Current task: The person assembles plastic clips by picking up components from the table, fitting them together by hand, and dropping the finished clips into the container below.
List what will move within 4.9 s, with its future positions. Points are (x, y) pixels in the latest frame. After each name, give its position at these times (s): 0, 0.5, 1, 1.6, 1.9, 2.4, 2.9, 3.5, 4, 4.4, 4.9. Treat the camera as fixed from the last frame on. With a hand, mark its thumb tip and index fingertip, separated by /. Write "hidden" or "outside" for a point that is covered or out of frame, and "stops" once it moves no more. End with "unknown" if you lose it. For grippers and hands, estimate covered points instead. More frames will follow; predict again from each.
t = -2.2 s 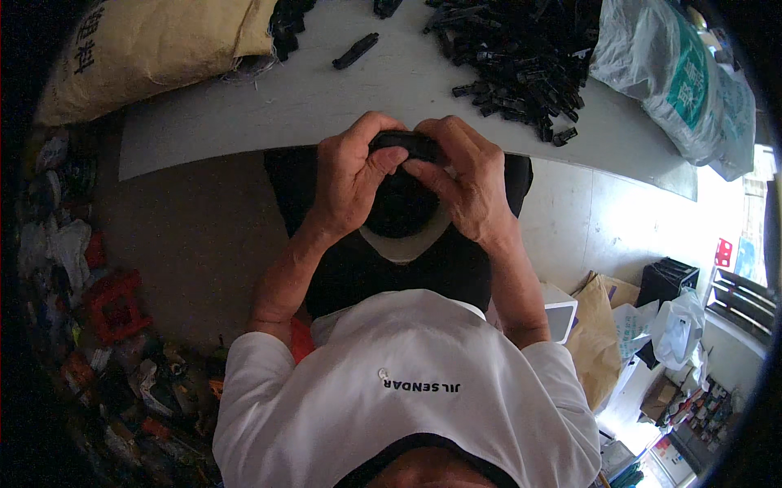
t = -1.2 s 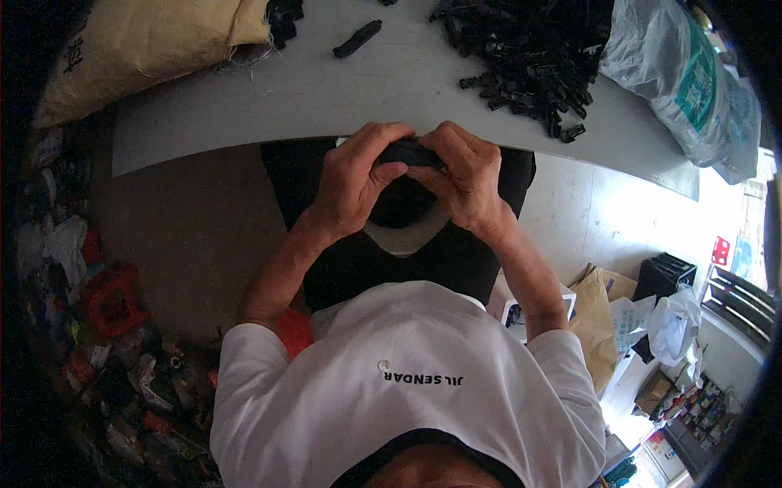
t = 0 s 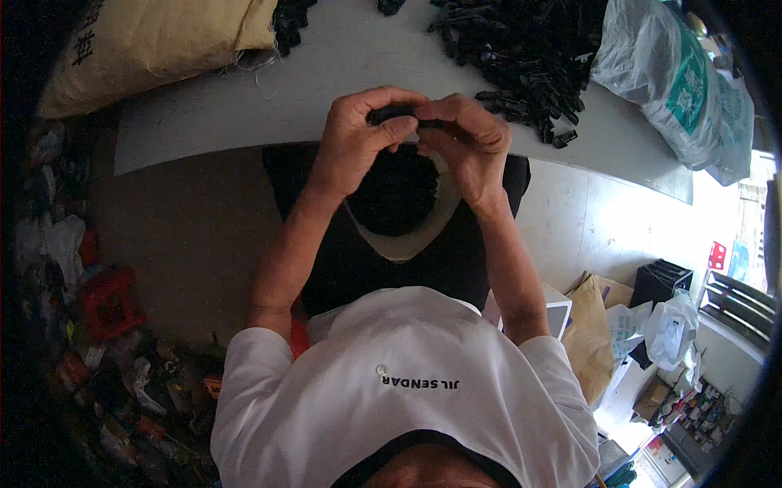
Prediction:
black plastic clip lever: (391, 115) (409, 136) (411, 141) (408, 166) (407, 164) hidden hidden hidden hidden hidden hidden
black plastic clip base: (433, 126) (431, 149) (430, 154) (430, 176) (429, 175) hidden hidden hidden hidden hidden hidden
black plastic clip lever: hidden hidden hidden hidden hidden hidden (403, 78) (370, 113) (382, 100) (394, 83) (396, 74)
black plastic clip base: hidden hidden hidden hidden hidden hidden hidden (425, 58) (433, 81) (441, 105) (432, 132)
small bunch of black clip parts: hidden hidden hidden hidden hidden hidden (438, 18) (393, 45) stops
left hand: (415, 127)/(425, 103) (427, 156)/(419, 116) (418, 156)/(417, 130) (414, 181)/(406, 155) (414, 184)/(408, 154) (467, 22)/(478, 6) (410, 55)/(420, 41) (354, 108)/(369, 92) (370, 105)/(373, 92) (397, 101)/(393, 95) (379, 81)/(378, 69)
right hand: (421, 132)/(422, 115) (420, 163)/(434, 142) (420, 172)/(434, 152) (417, 187)/(424, 155) (411, 194)/(425, 168) (435, 138)/(433, 122) (463, 86)/(453, 62) (441, 86)/(425, 69) (430, 75)/(422, 64) (453, 90)/(453, 86) (421, 140)/(418, 139)

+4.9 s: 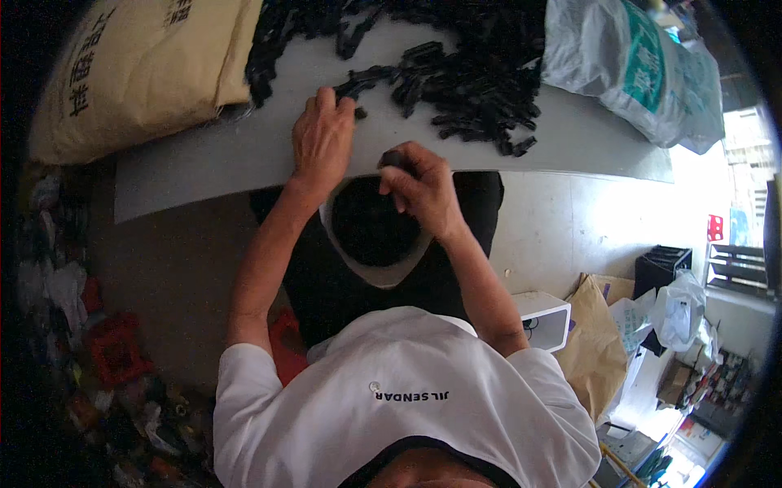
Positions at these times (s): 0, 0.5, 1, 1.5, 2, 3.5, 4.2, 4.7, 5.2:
black plastic clip lever: (358, 113) (361, 134) (383, 164) (385, 182) (380, 193) hidden hidden hidden hidden
black plastic clip base: (395, 161) (412, 156) (409, 176) (406, 190) (400, 202) hidden hidden hidden hidden
black plastic clip lever: hidden hidden hidden hidden hidden (290, 103) (357, 167) (370, 162) (407, 158)
black plastic clip base: hidden hidden hidden hidden hidden hidden (374, 193) (401, 184) (429, 175)
left hand: (344, 121)/(342, 111) (356, 120)/(356, 118) (388, 171)/(391, 163) (393, 195)/(387, 166) (388, 201)/(378, 183) (293, 115)/(286, 101) (366, 163)/(369, 159) (373, 160)/(374, 154) (400, 172)/(407, 149)
right hand: (385, 170)/(383, 170) (413, 170)/(415, 162) (401, 186)/(411, 173) (402, 201)/(413, 188) (394, 215)/(408, 185) (401, 157)/(397, 147) (381, 179)/(391, 167) (396, 177)/(406, 169) (431, 190)/(432, 174)

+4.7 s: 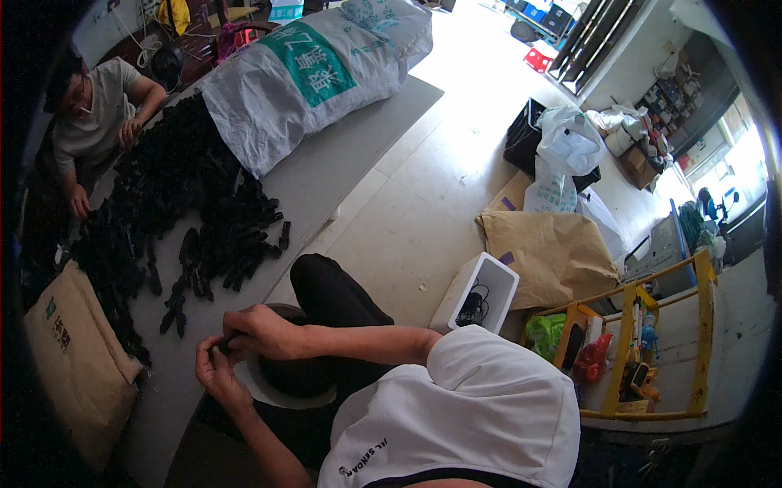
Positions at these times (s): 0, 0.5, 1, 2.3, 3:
black plastic clip lever: (221, 348) (226, 329) (244, 342) (268, 384) hidden
black plastic clip base: (240, 346) (244, 326) (257, 334) (279, 373) hidden
left hand: (219, 346)/(219, 340) (230, 341)/(223, 324) (250, 349)/(237, 332) (277, 385)/(261, 379) (261, 381)/(246, 369)
right hand: (235, 344)/(235, 334) (254, 333)/(245, 324) (262, 341)/(260, 329) (283, 383)/(271, 368) (286, 364)/(271, 350)

